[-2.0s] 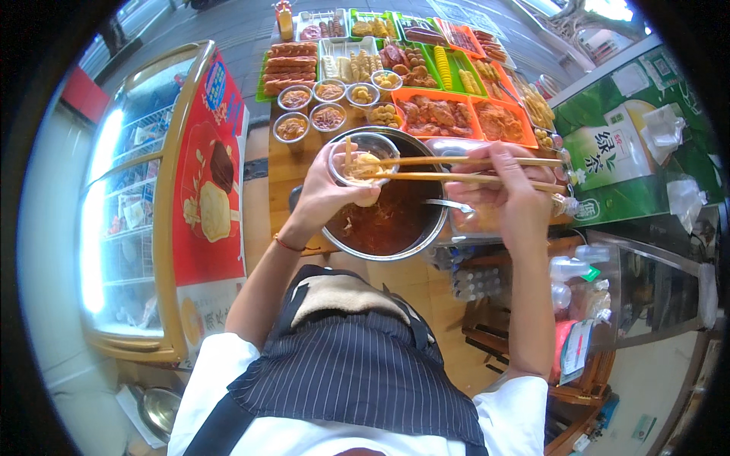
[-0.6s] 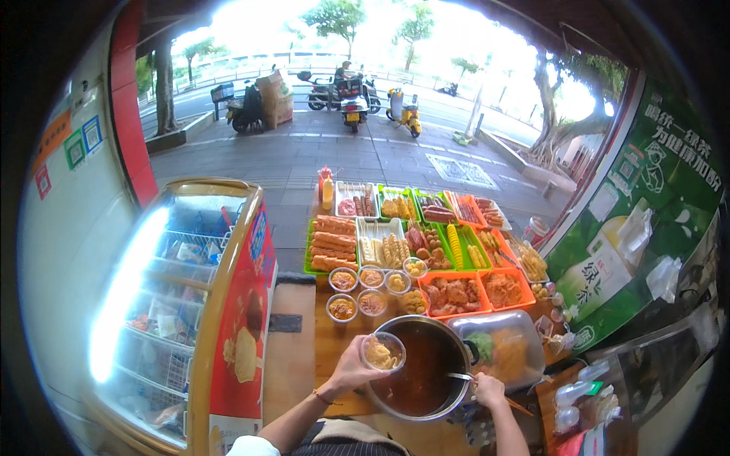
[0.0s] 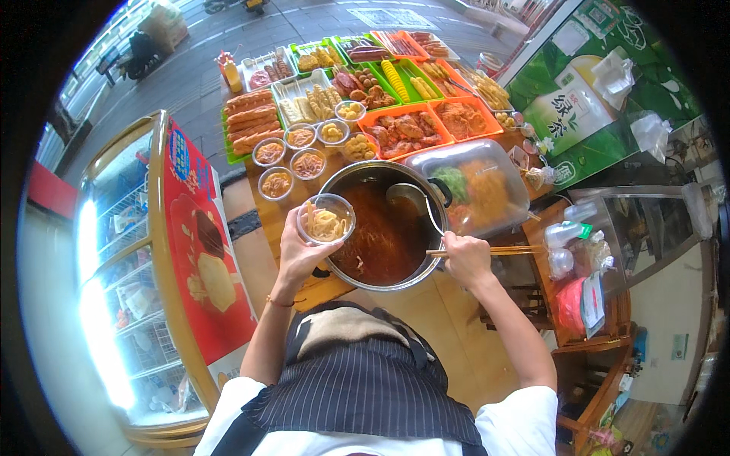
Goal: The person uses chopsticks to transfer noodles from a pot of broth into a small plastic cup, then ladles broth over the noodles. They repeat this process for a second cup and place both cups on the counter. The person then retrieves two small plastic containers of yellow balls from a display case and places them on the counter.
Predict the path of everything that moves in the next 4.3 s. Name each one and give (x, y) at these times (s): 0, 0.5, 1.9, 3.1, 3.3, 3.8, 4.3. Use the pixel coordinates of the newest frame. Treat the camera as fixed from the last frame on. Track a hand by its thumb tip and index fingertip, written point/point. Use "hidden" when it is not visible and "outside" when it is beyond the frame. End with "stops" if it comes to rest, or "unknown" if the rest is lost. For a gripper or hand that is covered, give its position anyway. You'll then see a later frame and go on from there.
clear plastic cup of noodles: (326, 220) (340, 216) (366, 214) (344, 207) (345, 207) (355, 211) (354, 213)
pair of wooden chopsticks: (488, 251) (465, 228) (496, 263) (446, 246) (463, 245) (505, 284) (482, 281)
metal ladle: (424, 207) (420, 225) (423, 206) (417, 221) (421, 222) (426, 211) (414, 205)
left hand: (343, 242)/(317, 204) (359, 237)/(332, 202) (389, 232)/(370, 195) (365, 227)/(340, 194) (365, 227)/(340, 195) (374, 230)/(351, 196) (377, 231)/(356, 196)
right hand: (447, 243)/(451, 246) (455, 231)/(453, 240) (478, 246)/(473, 251) (440, 239)/(440, 246) (451, 238)/(449, 244) (491, 246)/(479, 250) (463, 252)/(456, 251)

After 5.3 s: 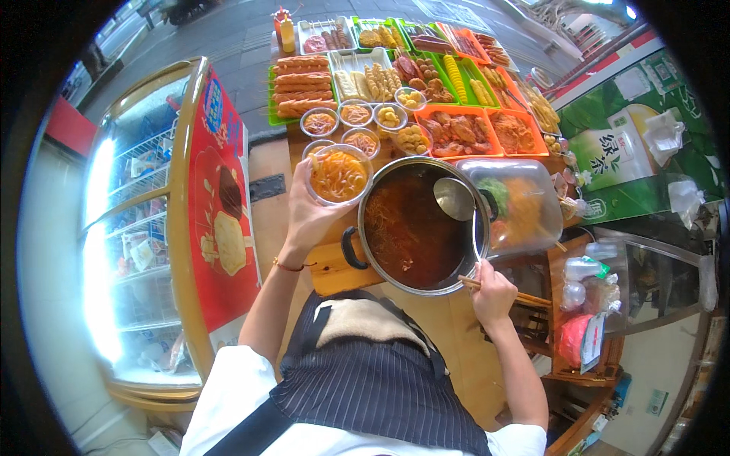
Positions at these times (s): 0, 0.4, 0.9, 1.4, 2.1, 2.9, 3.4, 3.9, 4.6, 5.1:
clear plastic cup of noodles: (339, 176) (317, 187) (336, 190) stops
pair of wooden chopsticks: (471, 283) (470, 283) (484, 270) (502, 259) (527, 277) (476, 278) (506, 291) (475, 266) (530, 223) (491, 229)
metal ladle: (471, 221) (456, 220) (465, 249) (473, 247) (470, 244) (461, 257) (471, 222) (451, 220) (475, 218) (459, 220)
left hand: (361, 200)/(331, 156) (335, 207)/(313, 180) (353, 210)/(334, 187) (354, 215)/(327, 187) (296, 333)/(298, 328) (373, 244)/(368, 236) (337, 254)/(327, 244) (341, 254)/(331, 245) stops
right hand: (477, 267)/(482, 262) (469, 268)/(471, 267) (479, 264)/(484, 258) (493, 253)/(508, 251) (558, 264)/(531, 277) (472, 276)/(476, 276) (478, 285)/(479, 282) (443, 267)/(444, 266) (490, 219)/(496, 229) (475, 221)/(481, 237)

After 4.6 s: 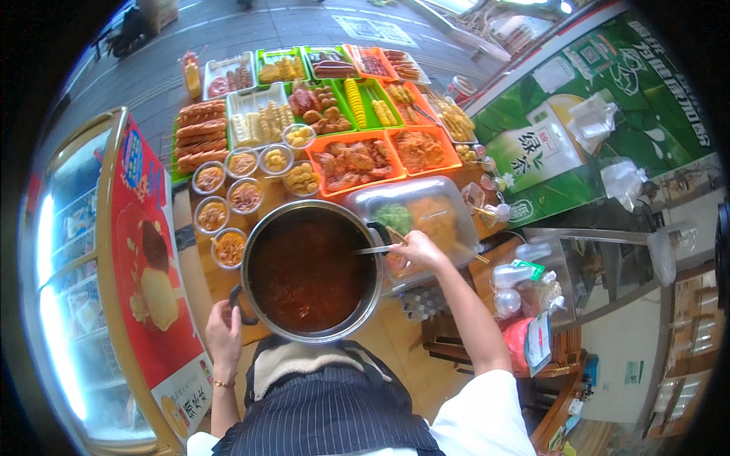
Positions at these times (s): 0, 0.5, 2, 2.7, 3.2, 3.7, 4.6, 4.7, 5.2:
pair of wooden chopsticks: (433, 246) (395, 258) (321, 257) (330, 284) (316, 275) (358, 283) (314, 268) (317, 267) (356, 252)
right hand: (388, 249)/(397, 258) (373, 254)/(385, 268) (312, 249)/(312, 258) (336, 266)/(329, 270) (333, 259)/(322, 266) (377, 263)/(367, 272) (326, 253)/(317, 259) (336, 252)/(326, 258) (387, 240)/(374, 242)

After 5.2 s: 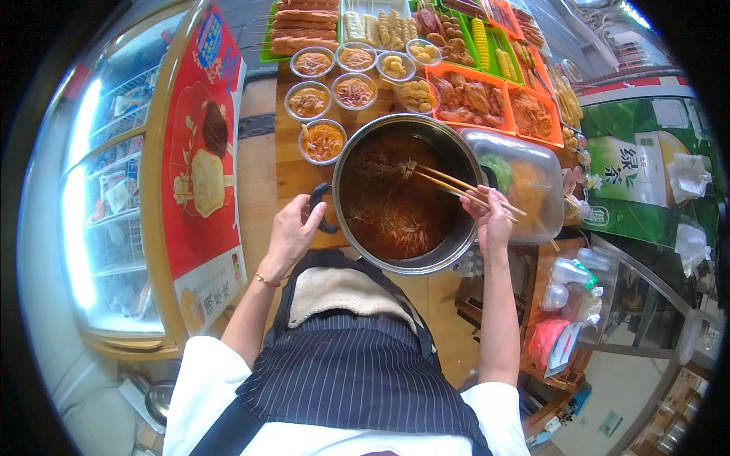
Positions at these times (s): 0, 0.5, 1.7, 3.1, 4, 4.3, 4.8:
pair of wooden chopsticks: (468, 192) (483, 228) (493, 200) (490, 209) (490, 209) (490, 209) hidden
left hand: (323, 205)/(315, 206) (323, 207)/(313, 206) (289, 301)/(280, 322) (376, 321)/(358, 315) (559, 278)/(565, 252) (558, 281)/(565, 265) (556, 263)/(564, 251)
right hand: (494, 190)/(481, 187) (519, 221)/(495, 221) (496, 226)/(489, 218) (461, 359)/(451, 368) (549, 302)/(558, 299) (550, 304)/(555, 295) (573, 326)/(571, 329)

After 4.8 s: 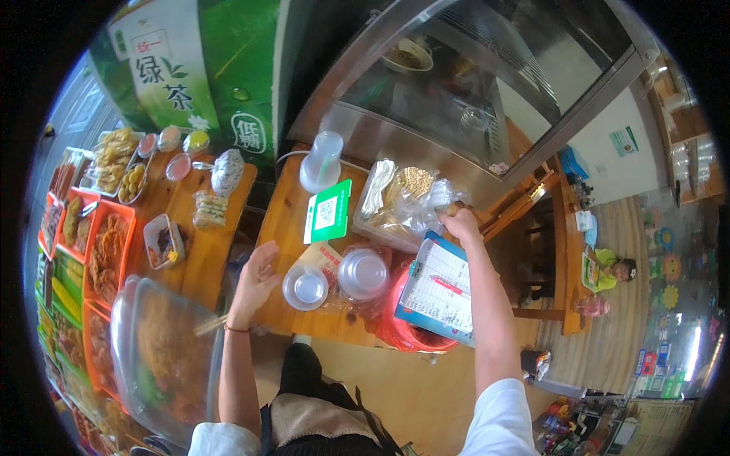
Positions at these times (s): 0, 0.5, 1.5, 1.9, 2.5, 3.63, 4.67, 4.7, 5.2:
wide plastic cup of yellow balls: hidden hidden hidden hidden (403, 38) (401, 62) (540, 244) (544, 262) (531, 414)
small plastic cup of yellow balls with a pick: hidden hidden hidden hidden (431, 37) (424, 44) (545, 195) (549, 209) (526, 368)
left hand: (283, 278)/(276, 243) (320, 247)/(319, 208) (299, 239)/(290, 214) (524, 258)/(521, 240) (444, 331)/(426, 328) (452, 72)/(435, 63) (566, 246)/(560, 236) (567, 267)/(562, 260) (542, 400)/(531, 419)
right hand: (441, 218)/(448, 219) (446, 210)/(449, 205) (503, 215)/(503, 239) (556, 249)/(552, 260) (479, 279)/(481, 283) (429, 52)/(431, 46) (548, 208)/(547, 186) (550, 227)/(549, 204) (522, 379)/(517, 367)

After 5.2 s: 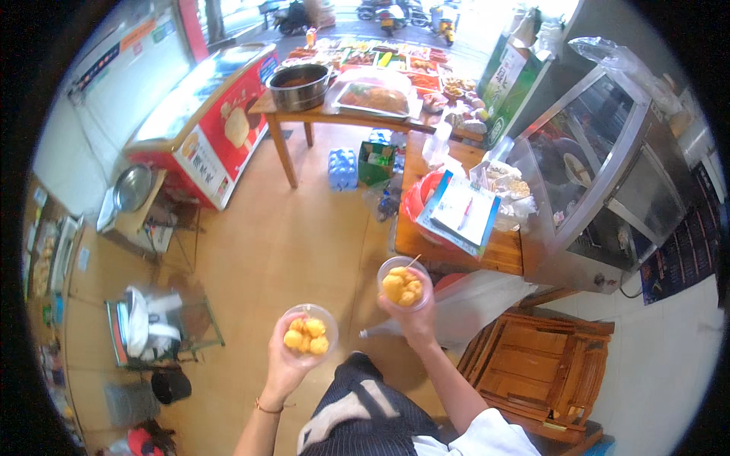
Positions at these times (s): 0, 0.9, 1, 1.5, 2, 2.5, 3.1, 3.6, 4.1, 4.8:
wide plastic cup of yellow balls: (308, 334) (347, 131) (367, 114) (456, 128) (459, 145) (461, 147) (463, 145) (463, 145) (463, 145) hidden
small plastic cup of yellow balls with a pick: (404, 285) (424, 157) (439, 153) (486, 148) (482, 161) (480, 175) (482, 150) (482, 150) (482, 150) hidden
left hand: (330, 351)/(305, 318) (349, 146)/(354, 129) (368, 126)/(374, 111) (455, 136)/(459, 123) (456, 156)/(463, 148) (454, 159)/(466, 157) (433, 149)/(440, 145) (352, 74)/(354, 72) (260, 72)/(259, 73) (257, 91)/(258, 96)
right hand: (381, 298)/(407, 269) (406, 160)/(432, 159) (422, 154)/(446, 155) (476, 146)/(490, 151) (471, 162)/(490, 172) (465, 183)/(475, 187) (478, 169)/(482, 172) (435, 90)/(436, 89) (358, 75)/(359, 75) (350, 75)/(351, 76)

